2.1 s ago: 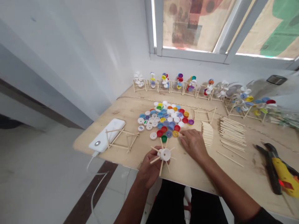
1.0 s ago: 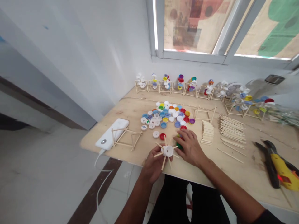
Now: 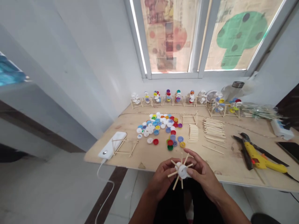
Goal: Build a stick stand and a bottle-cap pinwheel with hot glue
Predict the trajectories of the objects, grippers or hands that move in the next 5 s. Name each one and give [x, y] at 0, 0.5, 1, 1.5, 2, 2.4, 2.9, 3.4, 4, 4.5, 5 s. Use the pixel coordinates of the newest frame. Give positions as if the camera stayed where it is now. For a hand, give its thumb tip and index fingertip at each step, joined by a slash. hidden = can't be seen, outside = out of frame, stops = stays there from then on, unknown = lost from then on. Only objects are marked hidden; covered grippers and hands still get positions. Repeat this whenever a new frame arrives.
white cap pinwheel hub with stick spokes: [183, 171] [201, 180] [204, 169] [195, 168] [187, 159] [180, 154] [178, 147] [180, 146] [180, 149] [176, 146] [191, 153]
left hand: [178, 169]/[181, 163] [181, 172]/[180, 174] [181, 178]/[181, 169] [198, 175]/[196, 163] [189, 162]/[186, 156] [183, 156]/[180, 152] [181, 148]/[177, 147] [183, 146]/[178, 146] [182, 149]/[178, 147] [176, 147]/[174, 144] [192, 153]/[190, 151]
right hand: [188, 170]/[184, 149] [208, 183]/[203, 159] [211, 173]/[209, 155] [200, 171]/[201, 153] [203, 163]/[200, 153] [203, 167]/[198, 162] [204, 162]/[199, 160] stops

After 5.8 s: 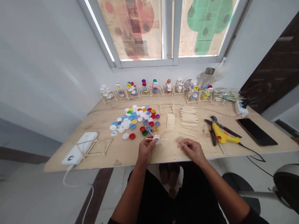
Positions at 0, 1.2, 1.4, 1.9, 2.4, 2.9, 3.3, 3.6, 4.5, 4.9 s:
yellow hot glue gun: [221, 135] [220, 133] [224, 132] [190, 145] [178, 148] [175, 148] stops
right hand: [181, 143]/[180, 145] [225, 140]/[221, 131] [225, 140]/[225, 131] [185, 150]/[183, 149] [174, 153]/[172, 150] [171, 152]/[173, 155] stops

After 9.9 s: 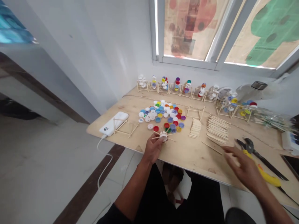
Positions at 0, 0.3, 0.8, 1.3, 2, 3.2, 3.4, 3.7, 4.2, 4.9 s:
white cap pinwheel hub with stick spokes: [163, 136] [162, 137] [162, 136] [165, 137] [167, 138] [167, 139] [170, 142] [172, 148] [166, 151] [157, 148]
blue bottle cap: [170, 120] [170, 120] [174, 125] [181, 132] [177, 137] [178, 140] [180, 143] [182, 150] [177, 156] [169, 151]
left hand: [164, 139]/[161, 136] [162, 139]/[161, 136] [162, 139]/[160, 136] [166, 141]/[164, 136] [168, 143]/[165, 139] [168, 143]/[165, 139] [171, 146]/[169, 141] [173, 152]/[172, 147] [166, 155]/[166, 148] [155, 149]/[158, 144]
right hand: [229, 197]/[227, 188] [181, 135]/[180, 131] [172, 129]/[172, 124] [181, 136]/[178, 129] [176, 141]/[174, 136] [183, 144]/[180, 135] [180, 146]/[177, 136] [174, 150]/[171, 136] [173, 150]/[171, 136] [170, 135]/[167, 131]

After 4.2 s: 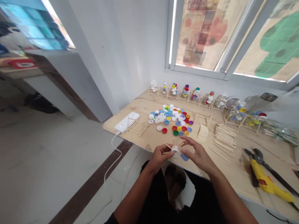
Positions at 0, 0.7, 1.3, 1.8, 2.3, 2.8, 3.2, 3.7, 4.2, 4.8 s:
white cap pinwheel hub with stick spokes: [175, 151] [167, 147] [166, 146] [165, 146] [163, 145] [162, 145] [180, 157] [185, 141] [189, 143] [184, 144]
blue bottle cap: [185, 157] [176, 150] [176, 150] [174, 148] [172, 147] [172, 147] [192, 165] [196, 145] [201, 147] [196, 146]
red bottle cap: [164, 131] [164, 131] [164, 131] [164, 131] [164, 131] [176, 135] [200, 165] [197, 157] [197, 153] [197, 154]
red bottle cap: [175, 128] [176, 131] [175, 141] [182, 155] [182, 155] [182, 155] [182, 155] hidden hidden hidden
green bottle cap: [176, 133] [176, 133] [172, 136] [180, 144] [182, 149] [182, 149] [182, 149] hidden hidden hidden
left hand: [175, 154]/[175, 148] [165, 148]/[167, 144] [164, 147]/[166, 144] [163, 146]/[165, 144] [161, 145]/[163, 143] [161, 144]/[163, 143] [179, 156]/[182, 156] [184, 139]/[186, 140] [189, 144]/[188, 142] [183, 145]/[183, 140]
right hand: [182, 150]/[181, 137] [177, 137]/[175, 133] [172, 131]/[171, 127] [179, 147]/[178, 145] [167, 136]/[163, 132] [177, 138]/[177, 139] [203, 170]/[200, 168] [199, 160]/[197, 159] [203, 160]/[200, 154] [195, 157]/[196, 149]

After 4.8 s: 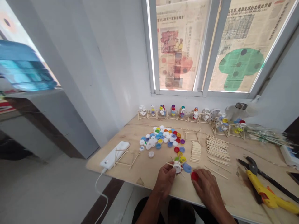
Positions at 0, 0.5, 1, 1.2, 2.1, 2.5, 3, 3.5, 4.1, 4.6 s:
yellow hot glue gun: [263, 191] [263, 191] [263, 191] [263, 191] [263, 191] [263, 191] [264, 188] [252, 200] [209, 190] [207, 189]
left hand: [176, 170]/[176, 163] [177, 172]/[175, 164] [177, 170]/[175, 163] [177, 170]/[174, 163] [178, 171]/[176, 164] [178, 170]/[175, 164] [178, 170]/[175, 163] [179, 171]/[176, 163] [182, 174]/[178, 166] [182, 174]/[179, 166]
right hand: [194, 180]/[192, 170] [196, 179]/[194, 171] [196, 178]/[195, 169] [196, 178]/[194, 170] [200, 178]/[197, 170] [267, 193]/[262, 180] [269, 198]/[261, 181] [235, 204]/[229, 189] [202, 192]/[205, 193] [200, 190]/[206, 193]

